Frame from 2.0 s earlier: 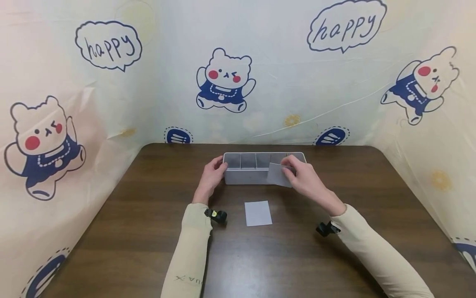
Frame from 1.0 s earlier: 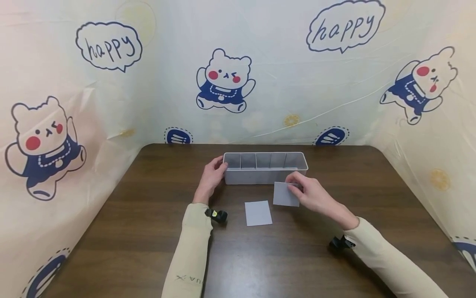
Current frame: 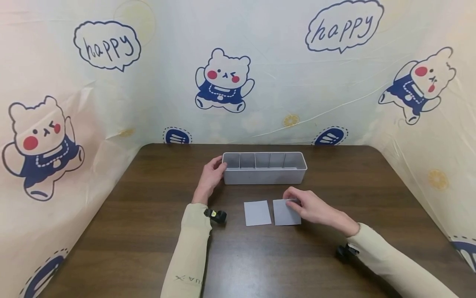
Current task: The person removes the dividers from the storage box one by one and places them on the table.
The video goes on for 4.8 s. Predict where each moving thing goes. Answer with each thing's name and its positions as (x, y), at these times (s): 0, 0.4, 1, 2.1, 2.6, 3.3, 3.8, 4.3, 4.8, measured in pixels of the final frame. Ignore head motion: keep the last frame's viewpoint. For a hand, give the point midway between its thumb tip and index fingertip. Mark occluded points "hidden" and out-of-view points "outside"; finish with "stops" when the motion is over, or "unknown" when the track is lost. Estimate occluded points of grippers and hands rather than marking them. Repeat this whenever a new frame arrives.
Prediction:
right hand: (278, 203) (277, 205) (275, 205) (271, 206) (266, 199) (262, 180) (258, 170) (257, 161) (251, 153)

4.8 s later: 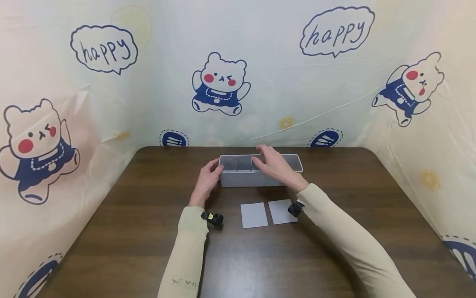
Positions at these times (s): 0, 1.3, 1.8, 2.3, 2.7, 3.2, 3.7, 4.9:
right hand: (248, 155) (242, 155) (242, 162) (244, 170) (246, 170) (247, 168) (249, 161) (255, 162)

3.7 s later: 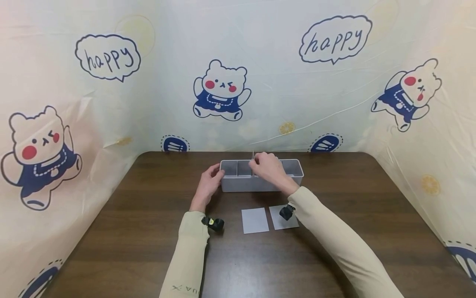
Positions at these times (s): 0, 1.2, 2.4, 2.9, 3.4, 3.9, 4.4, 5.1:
gray square plastic divider: (253, 163) (257, 169) (277, 187) (289, 191) (300, 195) (305, 201) (309, 203) (311, 211)
right hand: (249, 166) (256, 167) (275, 183) (287, 185) (295, 188) (298, 193) (299, 195) (300, 205)

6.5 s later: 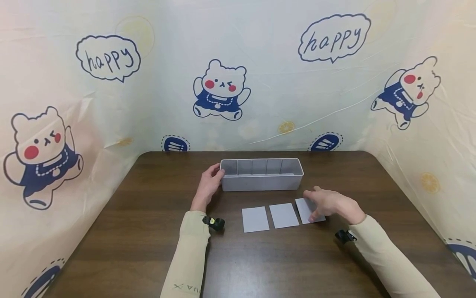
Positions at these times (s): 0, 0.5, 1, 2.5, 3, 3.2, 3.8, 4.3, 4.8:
right hand: (300, 209) (301, 209) (289, 195) (255, 168) (246, 165) (239, 166) (235, 163) (230, 164) (228, 168)

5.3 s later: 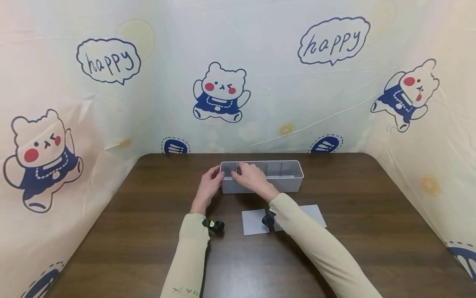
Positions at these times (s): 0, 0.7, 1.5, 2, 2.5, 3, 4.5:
gray square plastic divider: (237, 169) (237, 168) (237, 165) (238, 163) (237, 162) (245, 163) (282, 183)
right hand: (228, 172) (230, 175) (230, 168) (233, 164) (237, 160) (247, 162) (280, 174)

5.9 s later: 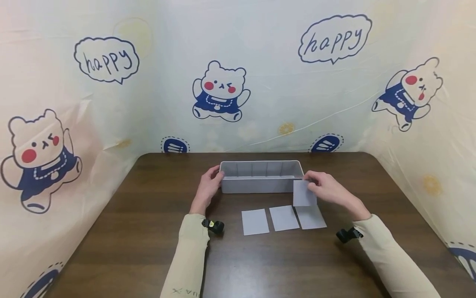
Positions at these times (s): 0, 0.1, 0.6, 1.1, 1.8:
gray square plastic divider: (305, 193) (307, 195) (323, 201) (334, 208) (338, 213)
right hand: (299, 184) (302, 185) (316, 191) (324, 199) (324, 208)

